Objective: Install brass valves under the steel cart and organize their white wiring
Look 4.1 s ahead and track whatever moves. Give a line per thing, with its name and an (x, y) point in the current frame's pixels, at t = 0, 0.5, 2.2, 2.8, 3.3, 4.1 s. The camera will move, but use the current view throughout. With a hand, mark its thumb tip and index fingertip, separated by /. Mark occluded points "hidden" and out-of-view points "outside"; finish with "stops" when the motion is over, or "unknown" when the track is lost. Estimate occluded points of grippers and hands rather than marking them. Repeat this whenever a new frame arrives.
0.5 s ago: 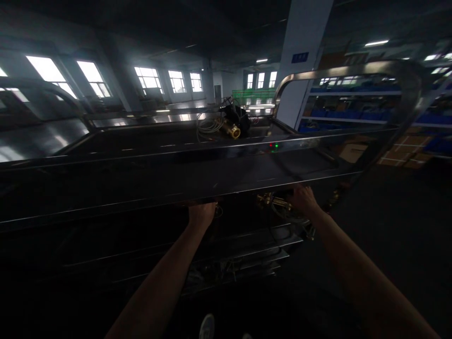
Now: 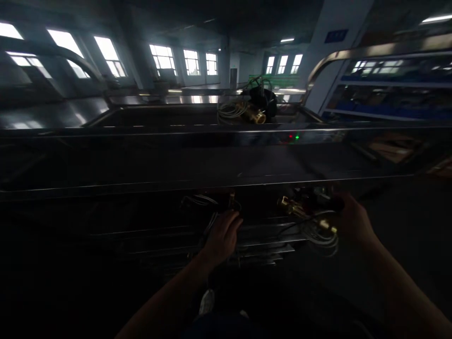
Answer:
brass valve with black housing and white wires: (311, 207) (330, 230) (284, 202) stops
brass valve with black housing and white wires: (258, 105) (258, 105) hidden hidden (116, 278) (181, 203)
left hand: (236, 230)/(245, 218) outside/(313, 309) (179, 244)/(184, 231) (115, 236)/(123, 220) (72, 316)/(105, 251) (174, 204)/(178, 201)
right hand: (319, 204)/(329, 201) (346, 241)/(363, 237) unknown

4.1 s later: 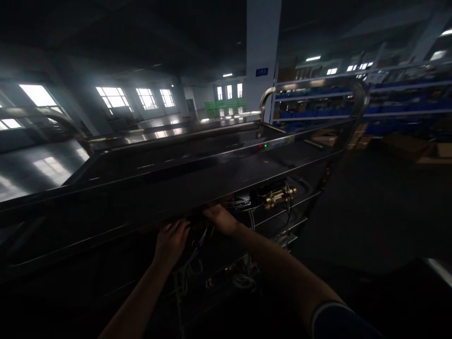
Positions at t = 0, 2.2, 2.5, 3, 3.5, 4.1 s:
brass valve with black housing and white wires: (196, 222) (207, 209) stops
brass valve with black housing and white wires: hidden (247, 252) (255, 273) (272, 264) (298, 250) (273, 234)
brass valve with black housing and white wires: hidden hidden (194, 310) (205, 309) (217, 309) (208, 316)
right hand: (208, 215)/(203, 216) (239, 262)/(234, 261) (263, 291)/(259, 294) unknown

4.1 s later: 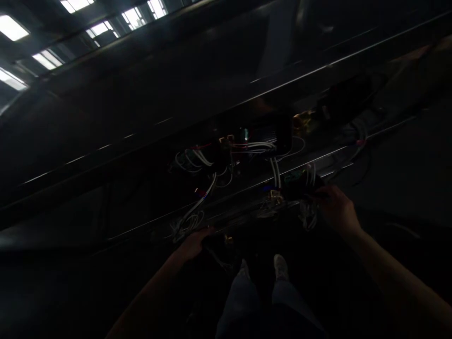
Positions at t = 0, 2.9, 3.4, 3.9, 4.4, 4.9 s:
brass valve with black housing and white wires: (298, 186) (285, 238) (267, 252) (245, 267) (262, 220) (259, 201)
brass valve with black housing and white wires: (220, 249) (203, 259) (216, 250) stops
left hand: (200, 244)/(214, 233) (194, 258)/(197, 259) (210, 247)/(215, 246) (214, 247)/(218, 248) (212, 250)/(216, 249) (209, 250)/(213, 251)
right hand: (311, 195)/(313, 194) (288, 267)/(293, 263) unknown

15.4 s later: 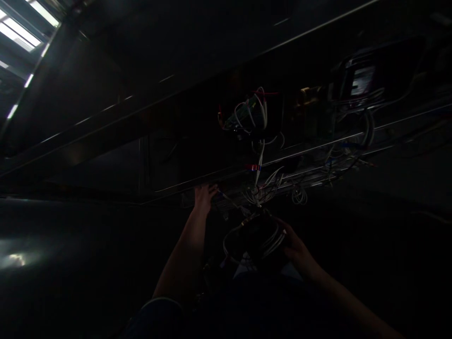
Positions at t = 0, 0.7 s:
brass valve with black housing and white wires: (261, 243) (291, 245)
left hand: (208, 179)/(209, 179) (215, 209)/(213, 207)
right hand: (278, 246)/(273, 218) (312, 250)/(304, 225)

